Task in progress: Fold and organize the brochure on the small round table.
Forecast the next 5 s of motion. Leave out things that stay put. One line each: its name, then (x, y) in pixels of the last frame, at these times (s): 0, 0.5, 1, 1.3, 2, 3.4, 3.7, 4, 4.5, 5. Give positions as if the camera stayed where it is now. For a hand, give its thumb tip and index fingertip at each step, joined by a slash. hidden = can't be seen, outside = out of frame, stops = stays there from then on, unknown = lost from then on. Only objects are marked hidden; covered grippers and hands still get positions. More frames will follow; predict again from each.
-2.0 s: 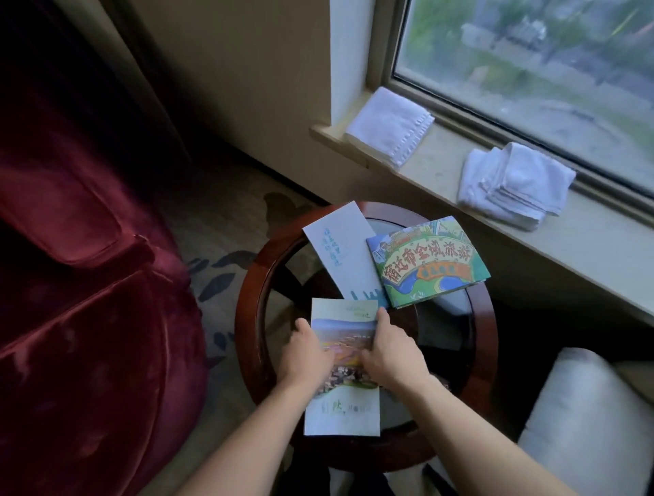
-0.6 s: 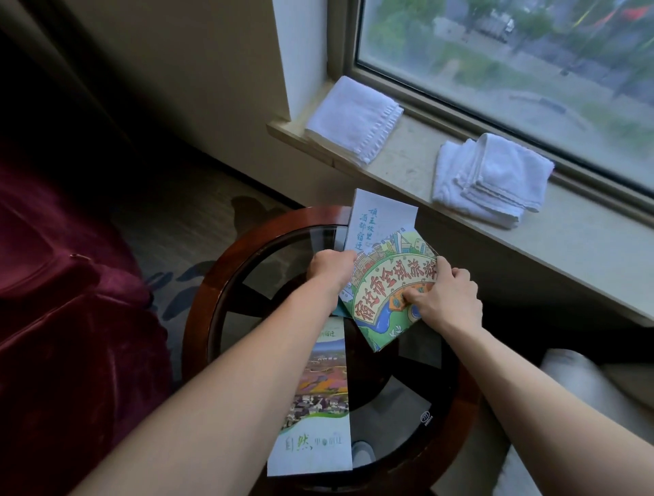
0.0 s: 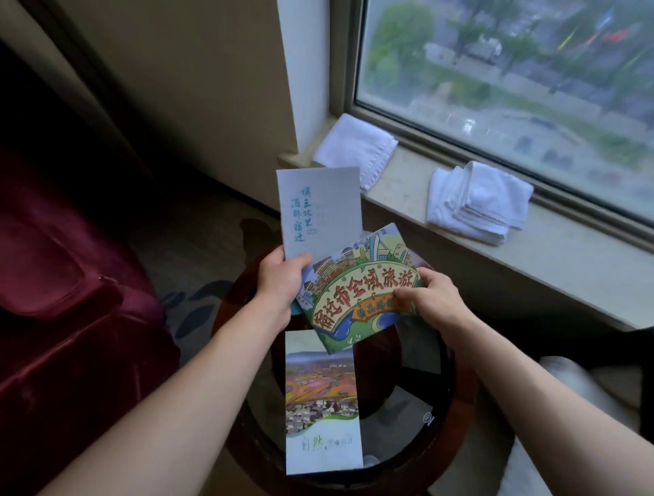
white and teal skyline brochure: (321, 227) (299, 276) (354, 257) (336, 272) (302, 279) (311, 350) (309, 354) (319, 358) (315, 288) (366, 309)
green cartoon tourist map: (360, 288) (443, 221) (439, 254) (416, 278) (449, 268) (375, 249) (376, 253) (385, 262) (444, 275) (509, 269)
left hand: (305, 255)/(308, 244) (275, 260)/(281, 257) (327, 239)/(331, 238) (314, 259)/(319, 254) (275, 252)/(280, 252) (335, 273)/(365, 285) (328, 291)/(362, 295) (330, 292)/(367, 293) (339, 321)/(313, 266) (383, 332)/(376, 285)
right hand: (397, 294)/(397, 284) (436, 268)/(432, 253) (376, 306)/(363, 293) (410, 297)/(388, 284) (475, 310)/(465, 278) (387, 297)/(363, 283) (391, 302)/(369, 288) (399, 309)/(377, 293) (465, 317)/(462, 281) (462, 311)/(441, 315)

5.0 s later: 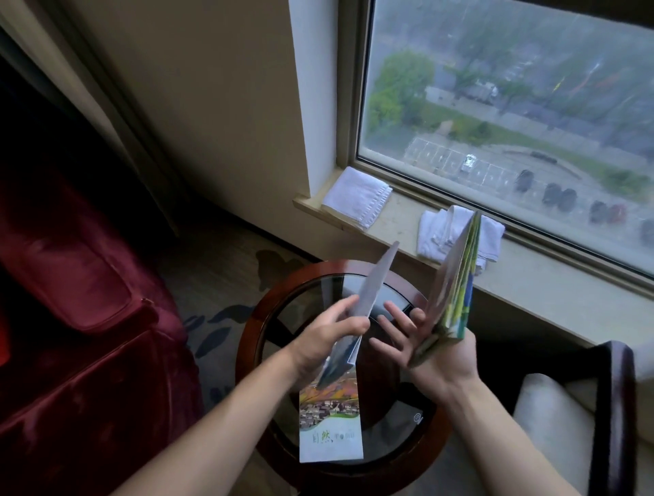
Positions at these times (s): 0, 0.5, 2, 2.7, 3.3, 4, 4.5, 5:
white and teal skyline brochure: (360, 312) (385, 377) (379, 360) (382, 372) (374, 344) (372, 344) (352, 298) (337, 282)
green cartoon tourist map: (452, 286) (415, 278) (425, 270) (418, 274) (430, 278) (421, 281) (440, 294) (396, 349)
left hand: (370, 326)/(369, 299) (405, 376)/(413, 339) (390, 312)/(386, 330) (385, 342)/(397, 336) (361, 318)/(357, 335) (349, 325)/(357, 341) (331, 308)/(321, 325) (319, 297)/(309, 304)
right hand: (426, 316)/(412, 318) (413, 312)/(394, 295) (422, 306)/(402, 286) (417, 316)/(393, 300) (426, 316)/(408, 297) (418, 319)/(399, 301) (445, 329)/(434, 312) (432, 357)/(412, 339)

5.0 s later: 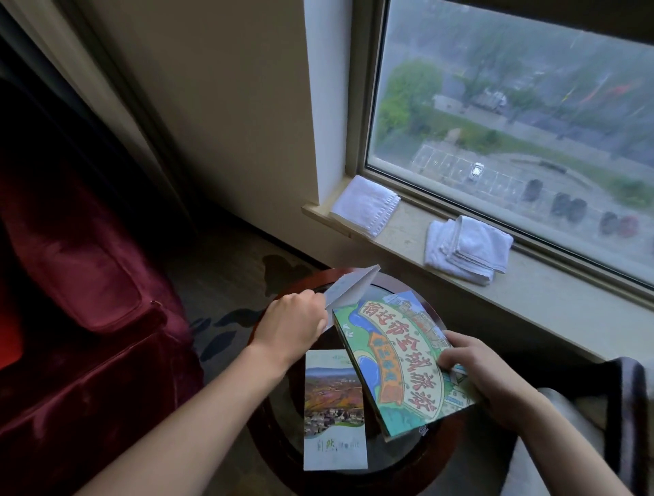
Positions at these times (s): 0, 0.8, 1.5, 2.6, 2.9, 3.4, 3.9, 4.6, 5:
landscape photo brochure: (334, 407) (334, 407) (334, 407) (334, 407) (334, 407) (334, 407) (328, 359) outside hidden
white and teal skyline brochure: (345, 291) (318, 317) (317, 330) (341, 342) (346, 380) (336, 414) (333, 415) (527, 395) outside
green cartoon tourist map: (404, 360) (377, 345) (374, 356) (388, 317) (387, 356) (369, 390) (371, 391) (615, 404) outside
left hand: (327, 305)/(318, 313) (323, 348)/(327, 337) (347, 345)/(342, 349) (331, 327)/(314, 315) (332, 377)/(314, 357) (325, 409)/(302, 396) (325, 396)/(315, 386) (512, 367)/(517, 337) outside
right hand: (440, 369)/(419, 350) (404, 364)/(401, 354) (380, 368)/(383, 353) (377, 342)/(376, 322) (375, 391)/(396, 350) (352, 422)/(376, 397) (348, 427)/(365, 412) (555, 421)/(635, 393) outside

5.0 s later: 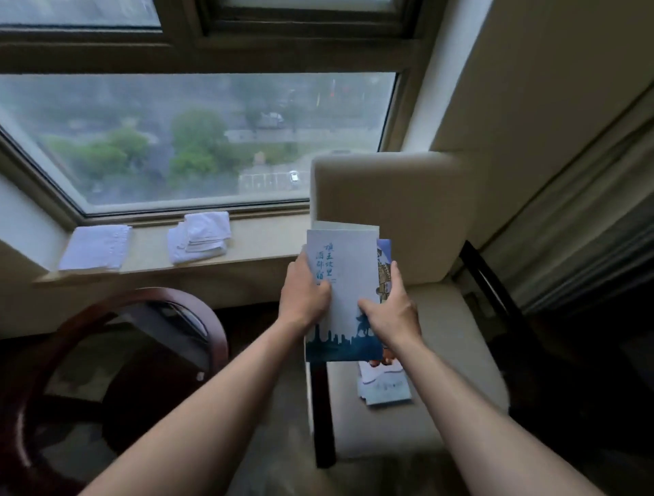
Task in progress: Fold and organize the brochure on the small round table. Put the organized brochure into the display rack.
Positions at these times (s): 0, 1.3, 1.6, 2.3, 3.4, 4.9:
landscape photo brochure: (345, 227) (383, 300) (376, 296) (376, 281) (370, 301) outside
white and teal skyline brochure: (343, 295) (378, 362) (378, 354) (373, 331) (375, 351) outside
green cartoon tourist map: (384, 271) (398, 343) (400, 336) (395, 314) (393, 332) outside
pink and red monument brochure: (387, 392) hidden hidden hidden hidden outside
left hand: (324, 279)/(320, 262) (371, 354)/(355, 349) (369, 346)/(363, 337) (365, 333)/(358, 325) (364, 342)/(353, 333) outside
right hand: (362, 300)/(395, 259) (391, 363)/(400, 352) (390, 357)/(399, 348) (388, 336)/(394, 325) (385, 354)/(397, 339) outside

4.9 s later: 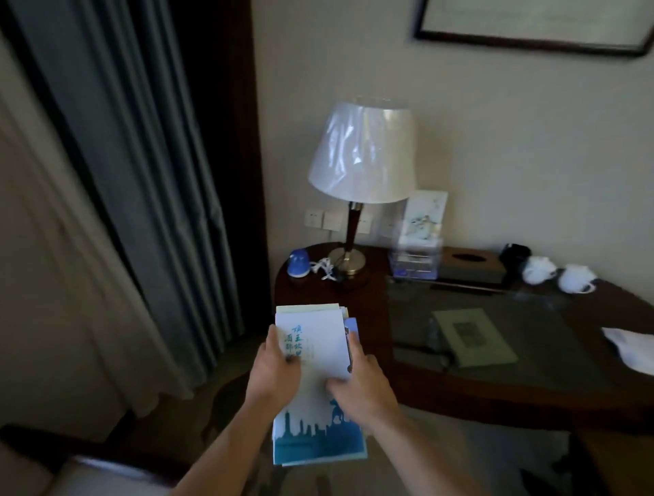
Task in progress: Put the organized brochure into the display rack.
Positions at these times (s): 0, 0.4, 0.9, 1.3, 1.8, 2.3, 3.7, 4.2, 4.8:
landscape photo brochure: (309, 308) (382, 293) (373, 280) (372, 289) (381, 325) stops
white and teal skyline brochure: (317, 385) (389, 352) (377, 309) (380, 313) (384, 309) (414, 256) (421, 226) stops
green cartoon tourist map: (352, 329) (422, 311) (400, 286) (398, 294) (403, 293) (438, 240) (438, 243) (441, 228) (441, 228)
pink and red monument brochure: (322, 461) (401, 405) hidden hidden hidden (398, 329) stops
left hand: (298, 353)/(296, 329) (372, 321)/(363, 297) (365, 293)/(354, 278) (373, 301)/(354, 292) (372, 291)/(365, 283) (400, 250)/(400, 241) (414, 228)/(409, 200) (385, 286)/(365, 274) (384, 308)/(369, 306)
right hand: (334, 375)/(358, 324) (404, 343)/(419, 307) (386, 300)/(396, 282) (387, 306)/(401, 291) (394, 303)/(406, 291) (425, 255)/(433, 239) (433, 227)/(439, 201) (412, 288)/(410, 275) (401, 308)/(403, 301)

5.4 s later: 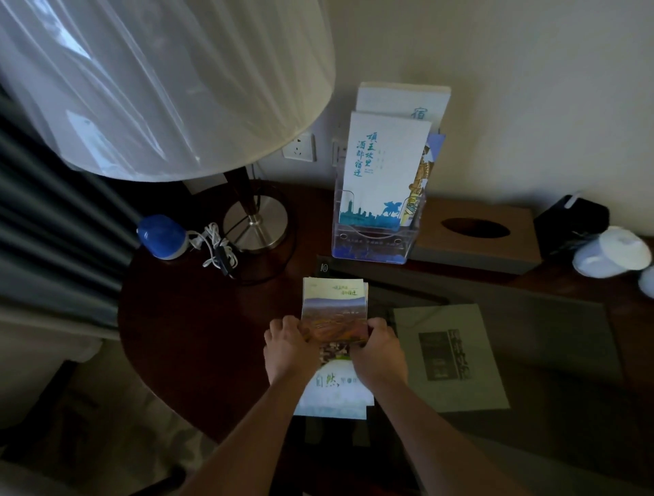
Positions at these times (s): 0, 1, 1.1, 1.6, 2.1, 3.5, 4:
landscape photo brochure: (335, 341) (339, 336) (341, 334) (339, 305) (338, 303) (380, 211) (375, 204)
pink and red monument brochure: (331, 412) (331, 412) (331, 412) (331, 412) (331, 412) (331, 412) (344, 329)
white brochure with food picture: hidden hidden hidden (391, 269) (338, 270) hidden hidden
left hand: (308, 333)/(304, 327) (313, 327)/(306, 310) (315, 323)/(312, 307) (314, 315)/(318, 275) (312, 317)/(314, 282) (350, 202)/(345, 185) (316, 282)/(303, 271)
right hand: (354, 342)/(362, 328) (352, 345)/(366, 324) (353, 342)/(366, 322) (355, 314)/(365, 282) (353, 312)/(356, 285) (397, 212)/(406, 202) (367, 292)/(381, 274)

